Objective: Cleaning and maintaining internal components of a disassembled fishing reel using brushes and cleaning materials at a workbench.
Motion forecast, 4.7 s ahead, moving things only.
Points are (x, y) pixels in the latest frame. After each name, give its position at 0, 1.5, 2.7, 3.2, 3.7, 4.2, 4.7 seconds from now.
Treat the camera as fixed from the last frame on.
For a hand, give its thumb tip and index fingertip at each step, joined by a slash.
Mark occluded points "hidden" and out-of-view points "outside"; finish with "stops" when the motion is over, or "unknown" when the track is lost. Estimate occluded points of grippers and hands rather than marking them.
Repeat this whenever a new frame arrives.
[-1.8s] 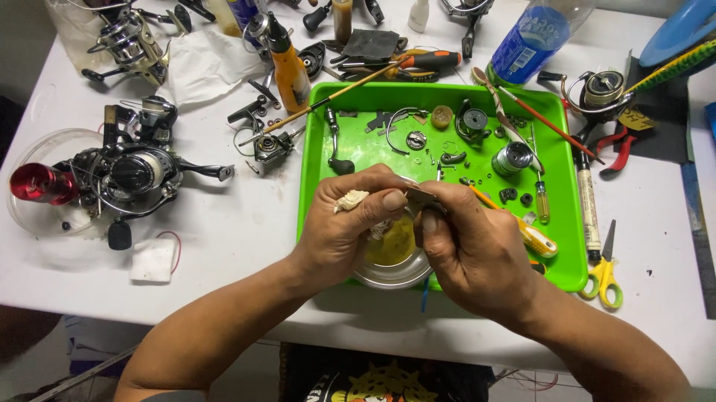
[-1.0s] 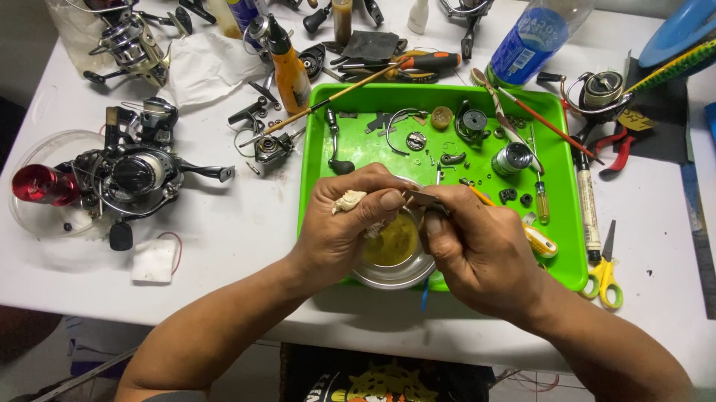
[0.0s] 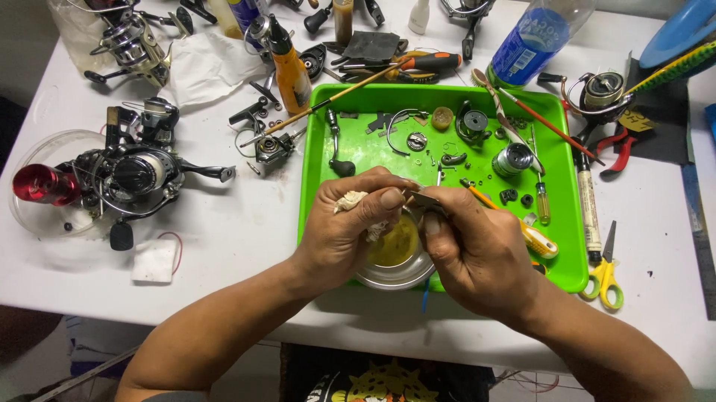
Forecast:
red utility knife: (428, 203) (432, 204) (435, 216) (437, 220) (462, 226) (471, 222) (445, 217)
crumpled stained tissue: (351, 202) (355, 205) (359, 214) (358, 217) (357, 212) (360, 214) (364, 219)
tiny thin metal reel part: (409, 200) (413, 204) (417, 211) (418, 213) (417, 208) (419, 208) (424, 213)
left hand: (399, 197)/(414, 187) (404, 201)/(414, 188) (413, 215)/(420, 204) (412, 218)/(420, 205) (412, 213)/(421, 202) (414, 213)/(422, 203) (418, 216)/(424, 207)
right hand: (434, 220)/(419, 197) (437, 224)/(419, 203) (442, 234)/(427, 208) (445, 239)/(430, 211) (474, 245)/(442, 215) (434, 240)/(462, 204) (433, 243)/(434, 214)

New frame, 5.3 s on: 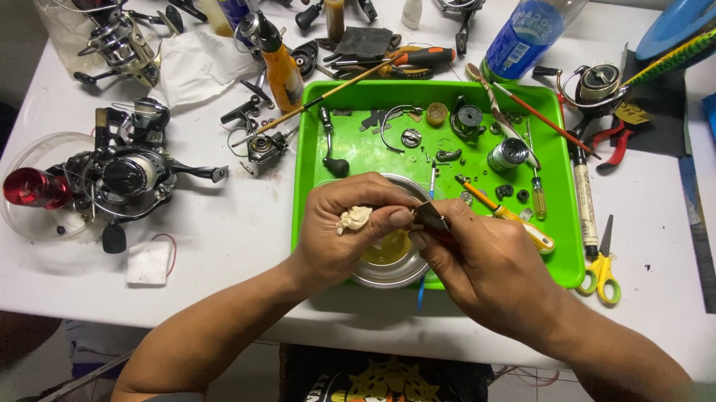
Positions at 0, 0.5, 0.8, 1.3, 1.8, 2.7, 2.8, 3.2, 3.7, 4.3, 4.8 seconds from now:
red utility knife: (433, 219) (435, 219) (432, 219) (432, 217) (434, 217) (434, 217) (435, 217) (467, 223) (481, 213) (476, 217) (449, 207)
tiny thin metal reel part: (415, 210) (416, 211) (414, 209) (414, 209) (415, 211) (417, 211) (416, 210) (413, 206) (423, 210) (434, 210) (421, 210)
left hand: (408, 214)/(415, 207) (409, 215)/(417, 207) (410, 213)/(417, 205) (411, 213)/(416, 205) (410, 214)/(417, 207) (410, 214)/(419, 208) (410, 215)/(420, 208) (407, 209)/(419, 203) (413, 215)/(424, 210) (418, 226)/(427, 213) (416, 219)/(422, 207)
right hand: (419, 242)/(419, 213) (420, 239)/(425, 217) (418, 238)/(421, 214) (419, 237)/(425, 216) (419, 236)/(425, 217) (418, 236)/(426, 224) (419, 235)/(426, 223) (432, 229)/(442, 216) (440, 214)/(449, 197) (433, 216)/(448, 207) (455, 218)/(446, 230)

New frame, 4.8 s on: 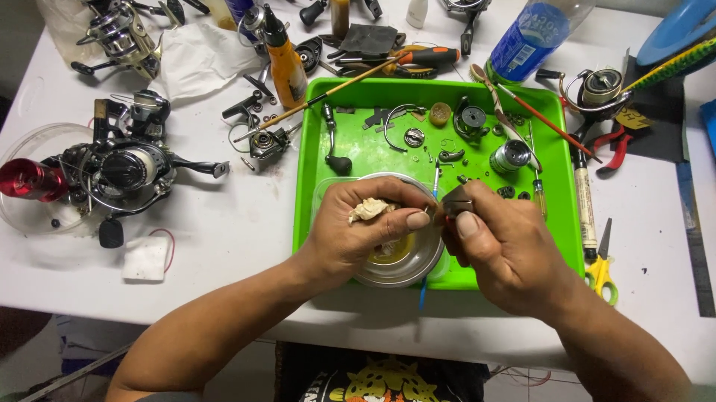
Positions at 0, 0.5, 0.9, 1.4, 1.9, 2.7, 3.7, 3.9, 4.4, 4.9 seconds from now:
red utility knife: (456, 208) (446, 212) (443, 211) (443, 211) (441, 211) (445, 213) stops
right hand: (462, 219)/(452, 231) (453, 226)/(444, 229) (449, 225)/(441, 228) (450, 224)/(441, 223) (445, 226)/(442, 219) (452, 226)/(449, 219) (451, 227)/(451, 223) (451, 227)/(456, 224) (454, 227)/(448, 220) (455, 229)/(448, 221)

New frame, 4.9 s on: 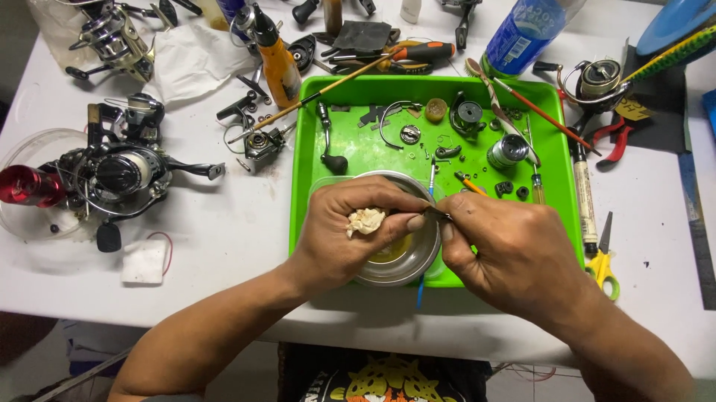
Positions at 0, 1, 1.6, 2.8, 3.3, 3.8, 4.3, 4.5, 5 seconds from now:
red utility knife: (441, 214) (440, 218) (441, 219) (453, 212) (482, 215) (474, 214) (442, 215) (439, 216) (443, 222)
right hand: (450, 226)/(442, 218) (450, 227)/(443, 220) (451, 226)/(447, 222) (459, 224)/(449, 222) (436, 221)/(455, 217) (438, 217)/(451, 215) (449, 228)/(442, 219) (449, 227)/(447, 218) (455, 230)/(456, 224)

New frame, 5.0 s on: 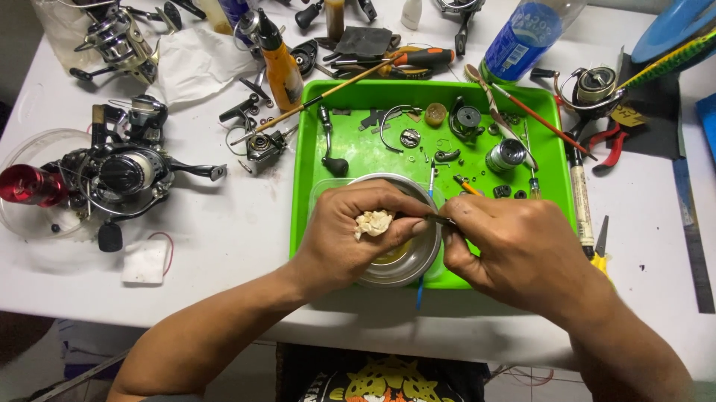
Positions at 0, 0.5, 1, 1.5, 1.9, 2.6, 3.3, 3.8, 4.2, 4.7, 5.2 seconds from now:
red utility knife: (444, 221) (448, 219) (577, 148) (600, 163) (639, 197) (622, 248) stops
crumpled stained tissue: (374, 223) (373, 219) (355, 198) (353, 195) (352, 196) (360, 195) (361, 199) (411, 224) (409, 232) (427, 230) (425, 238)
left hand: (422, 222)/(429, 214) (422, 220)/(429, 212) (404, 194)/(406, 188) (385, 183)/(379, 193) (397, 194)/(389, 195) (397, 191)/(400, 195) (389, 192)/(398, 197) (401, 202)/(409, 198) (402, 203)/(412, 194) (412, 206)/(418, 189) (409, 221)/(412, 206)
right hand: (455, 231)/(456, 225) (458, 228)/(462, 227) (556, 159)/(543, 153) (576, 147)/(594, 125) (605, 169)/(650, 137) (627, 192)/(669, 160) (394, 209)/(402, 201) (426, 206)/(428, 195) (417, 208)/(409, 193) (431, 209)/(431, 199) (424, 219)/(423, 213)

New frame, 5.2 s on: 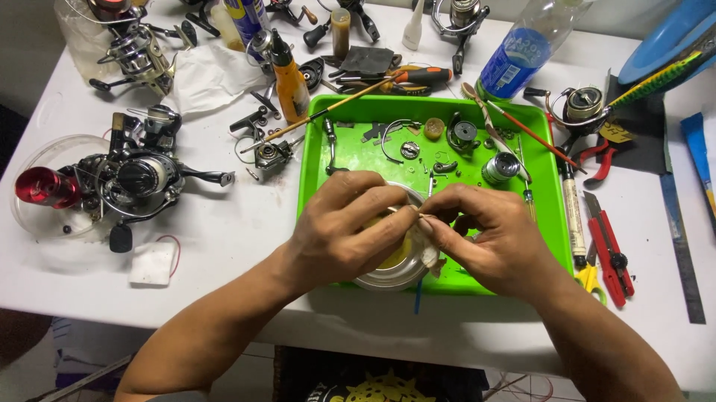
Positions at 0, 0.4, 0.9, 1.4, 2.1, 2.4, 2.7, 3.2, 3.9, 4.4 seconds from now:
crumpled stained tissue: (424, 240) (420, 232) (416, 222) (415, 226) (414, 237) (404, 254) (398, 246) (369, 206) (351, 196) (299, 184)
left hand: (409, 222)/(412, 210) (408, 220)/(407, 213) (412, 225)/(409, 215) (417, 222)/(417, 217) (410, 219)/(411, 218) (414, 223)/(414, 217) (410, 214)/(416, 209) (373, 168)/(371, 166) (355, 153)/(353, 153) (317, 128)/(293, 143)
right hand: (423, 224)/(422, 218) (426, 225)/(422, 221) (420, 226)/(422, 217) (420, 224)/(419, 218) (417, 215)/(424, 203) (422, 223)/(416, 218) (436, 211)/(433, 203) (484, 194)/(486, 187) (493, 244)/(495, 236) (421, 230)/(411, 209)

